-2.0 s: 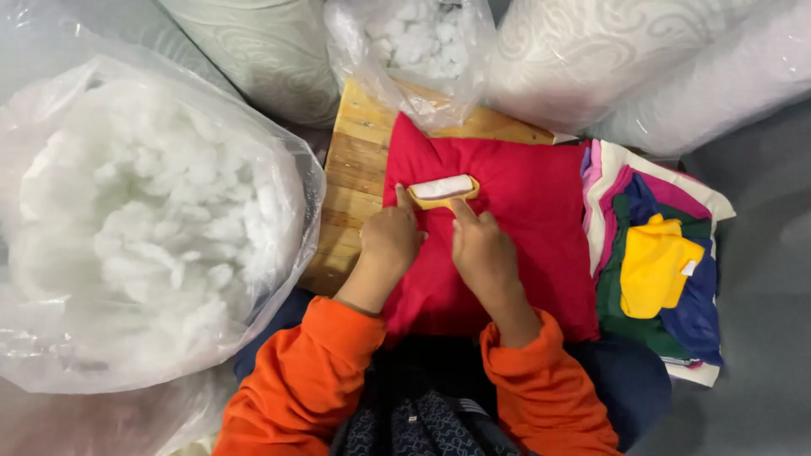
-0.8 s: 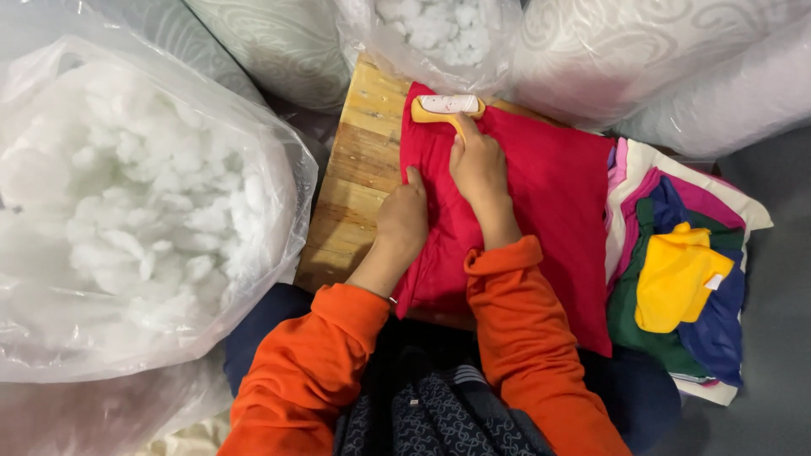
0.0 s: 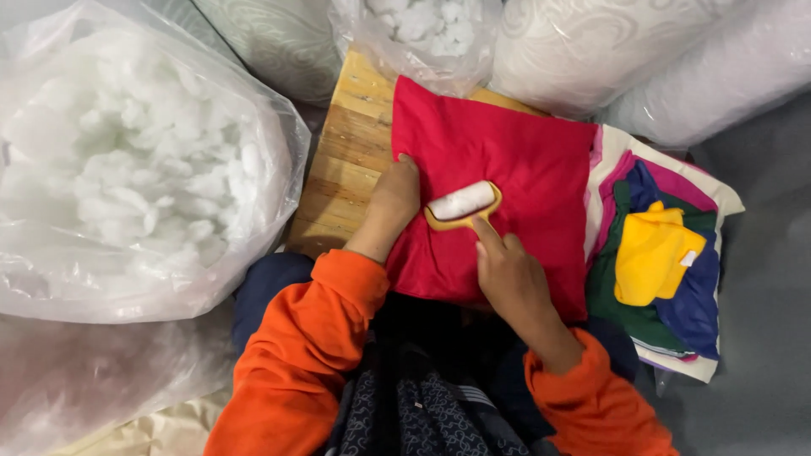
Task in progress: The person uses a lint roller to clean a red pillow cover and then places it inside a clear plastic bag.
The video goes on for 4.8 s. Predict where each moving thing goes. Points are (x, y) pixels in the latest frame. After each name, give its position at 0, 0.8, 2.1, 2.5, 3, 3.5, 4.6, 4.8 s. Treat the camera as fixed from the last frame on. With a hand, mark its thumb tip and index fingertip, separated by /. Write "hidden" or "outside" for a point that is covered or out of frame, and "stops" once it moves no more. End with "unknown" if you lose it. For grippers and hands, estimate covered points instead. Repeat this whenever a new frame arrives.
lint roller with yellow handle: (466, 210) (503, 229) (521, 247) (573, 231) (474, 149) (511, 208) (541, 177) (542, 134)
left hand: (403, 184)/(400, 159) (407, 173)/(403, 179) (395, 162)/(391, 174) (466, 186)/(449, 140) (470, 249)/(451, 192) (469, 248)/(451, 191) (483, 270)/(493, 218) (483, 270)/(493, 216)
right hand: (479, 248)/(473, 218) (537, 244)/(533, 212) (548, 258)/(539, 245) (620, 259)/(608, 226) (482, 173)/(483, 151) (528, 242)/(527, 216) (550, 203)/(555, 185) (552, 158)/(555, 140)

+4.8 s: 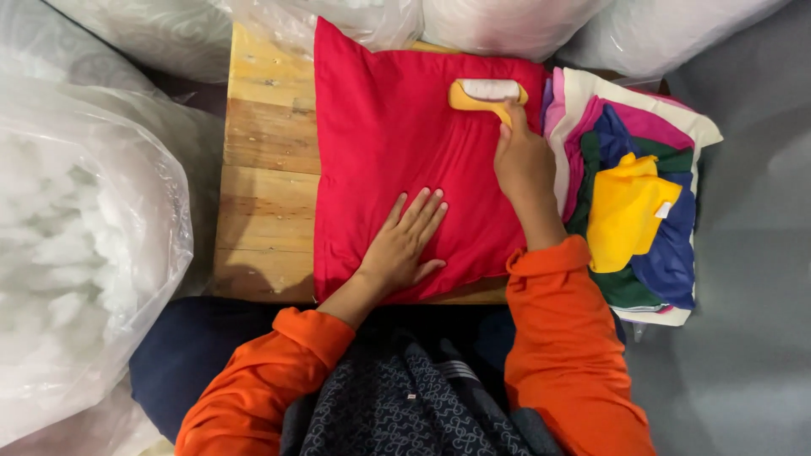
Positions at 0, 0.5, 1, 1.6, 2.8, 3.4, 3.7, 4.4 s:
lint roller with yellow handle: (490, 98) (514, 184) (502, 73) (513, 256) (439, 240) (548, 224) (400, 195) (452, 174)
left hand: (444, 266)/(446, 204) (452, 274)/(475, 236) (446, 279)/(467, 233) (435, 262)/(434, 205) (328, 166)/(291, 154) (321, 163)/(301, 148) (327, 163)/(344, 182) (340, 153)/(348, 181)
right hand: (505, 126)/(506, 102) (532, 215)/(533, 188) (509, 100)/(511, 79) (529, 293)/(523, 260) (491, 223)/(503, 235) (623, 214)/(638, 239) (456, 188)/(470, 213) (515, 165)/(512, 179)

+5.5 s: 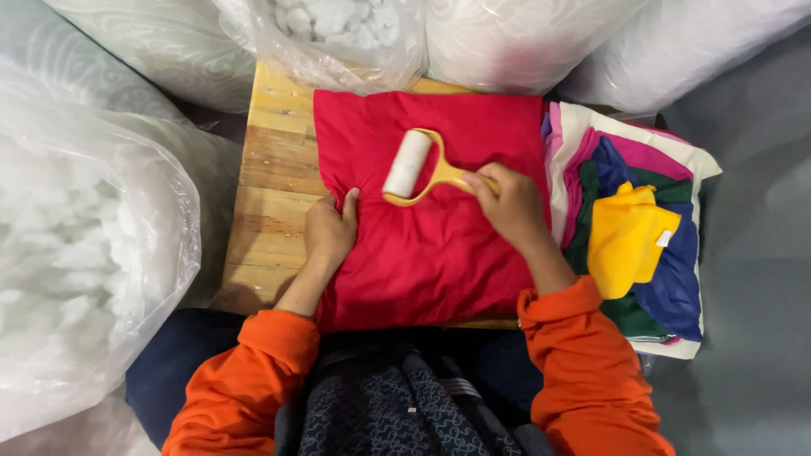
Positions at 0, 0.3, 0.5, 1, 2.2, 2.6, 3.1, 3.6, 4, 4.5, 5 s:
lint roller with yellow handle: (422, 170) (528, 200) (536, 179) (481, 176) (404, 207) (523, 195) (532, 128) (592, 96) (798, 183) (506, 204) (457, 211)
red pillow: (433, 209) (433, 209) (433, 209) (433, 209) (433, 209) (433, 209) (438, 226) (442, 216) (508, 184) (415, 237) (394, 210)
left hand: (352, 191)/(349, 213) (344, 187)/(345, 203) (333, 166)/(313, 159) (347, 191)/(337, 162) (336, 187)/(331, 161) (330, 171)/(317, 154) (368, 193)/(354, 167) (351, 190)/(355, 169) (309, 192)/(306, 216) (436, 285)/(428, 222) (421, 284)/(382, 203)
right hand: (470, 180)/(473, 178) (578, 198)/(582, 211) (600, 174)/(595, 182) (528, 184)/(516, 169) (448, 222)/(432, 201) (590, 209)/(572, 189) (509, 176)/(527, 169) (549, 157)/(566, 149) (652, 220)/(668, 202) (552, 241)/(554, 201) (482, 246)/(478, 219)

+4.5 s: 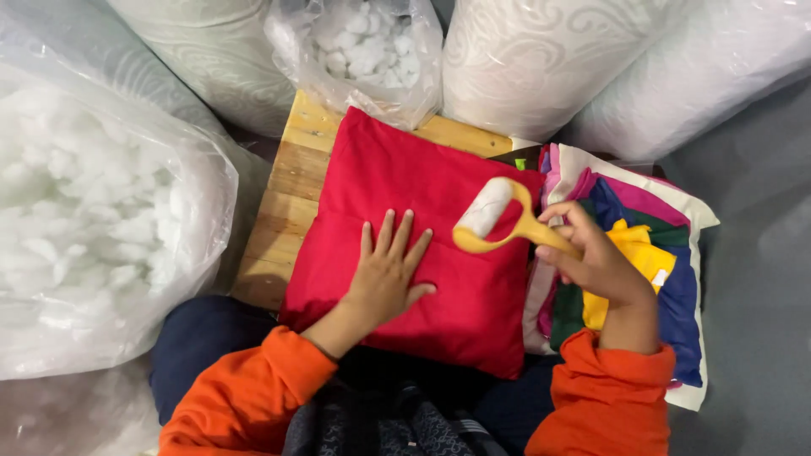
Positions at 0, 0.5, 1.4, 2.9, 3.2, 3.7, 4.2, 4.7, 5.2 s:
lint roller with yellow handle: (499, 218) (455, 221) (394, 221) (395, 138) (452, 230) (451, 142) (426, 268) (373, 266) (538, 289)
red pillow: (416, 243) (414, 221) stops
left hand: (432, 291)/(429, 232) (419, 291)/(389, 211) (396, 307)/(418, 271) (427, 327)/(417, 282) (413, 312)/(425, 254) (417, 276)/(406, 233) (324, 205)/(324, 207) (336, 211)/(316, 196) (336, 203)/(303, 176)
right hand: (539, 252)/(542, 217) (475, 253)/(473, 230) (419, 251)/(416, 234) (409, 156)/(411, 146) (457, 255)/(461, 239) (460, 163)/(463, 153) (450, 288)/(445, 272) (404, 286)/(397, 268) (562, 293)/(552, 285)

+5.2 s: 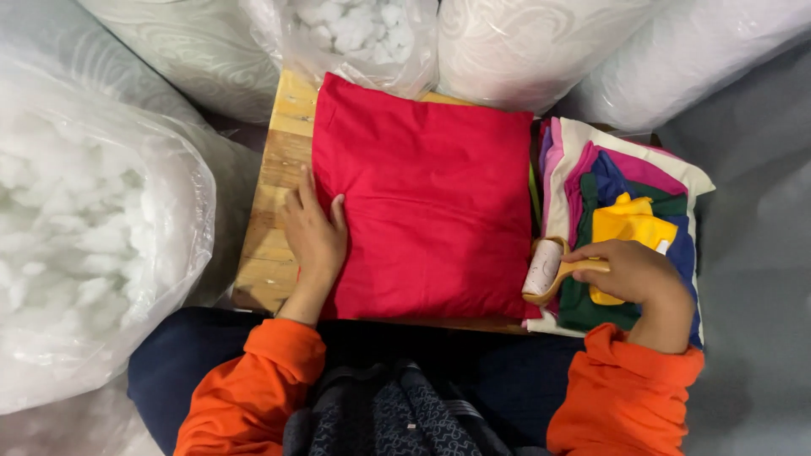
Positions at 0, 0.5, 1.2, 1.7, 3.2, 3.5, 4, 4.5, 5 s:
lint roller with yellow handle: (553, 270) (438, 206) (441, 195) (524, 207) (431, 221) (409, 130) (449, 281) (402, 205) (389, 128)
left hand: (339, 194)/(301, 167) (365, 208)/(355, 179) (406, 230)/(390, 184) (443, 270)/(438, 215) (416, 297)/(379, 215) (422, 300)/(382, 218) (420, 310)/(379, 222) (397, 309)/(346, 225) (408, 301)/(354, 223)
right hand: (577, 272)/(566, 265) (465, 217)/(452, 204) (471, 211)/(462, 199) (563, 225)/(544, 200) (442, 251)/(442, 225) (419, 145)/(416, 131) (463, 312)/(458, 281) (417, 231)/(417, 206) (406, 141)/(401, 125)

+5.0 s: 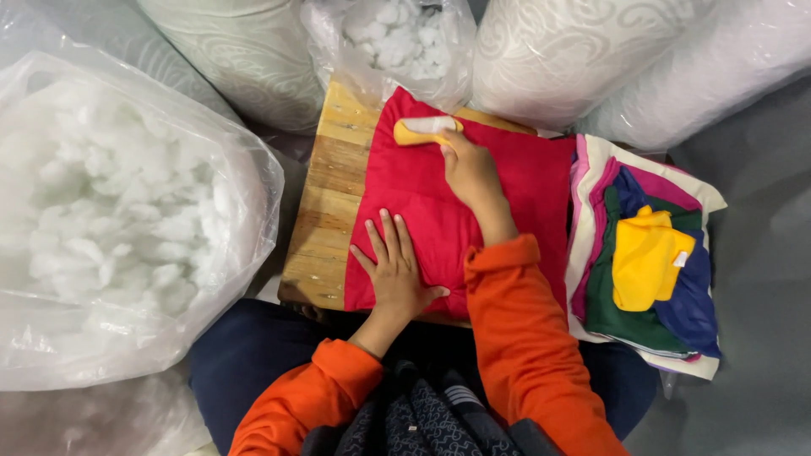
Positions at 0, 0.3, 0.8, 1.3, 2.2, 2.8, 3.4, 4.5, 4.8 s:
lint roller with yellow handle: (430, 132) (500, 274) (501, 231) (488, 156) (539, 155) (501, 271) (446, 215) (474, 209) (536, 232)
left hand: (445, 296)/(398, 219) (449, 294)/(402, 214) (471, 306)/(447, 219) (479, 301)/(449, 217) (492, 314)/(489, 240) (401, 225)/(373, 203) (396, 230)/(375, 204) (487, 273)/(495, 202) (471, 269)/(467, 219)
right hand: (446, 145)/(441, 130) (522, 310)/(514, 280) (510, 259)/(510, 237) (498, 171)/(497, 156) (542, 175)/(545, 160) (521, 304)/(512, 279) (462, 248)/(460, 223) (497, 243)/(488, 237) (566, 241)/(550, 232)

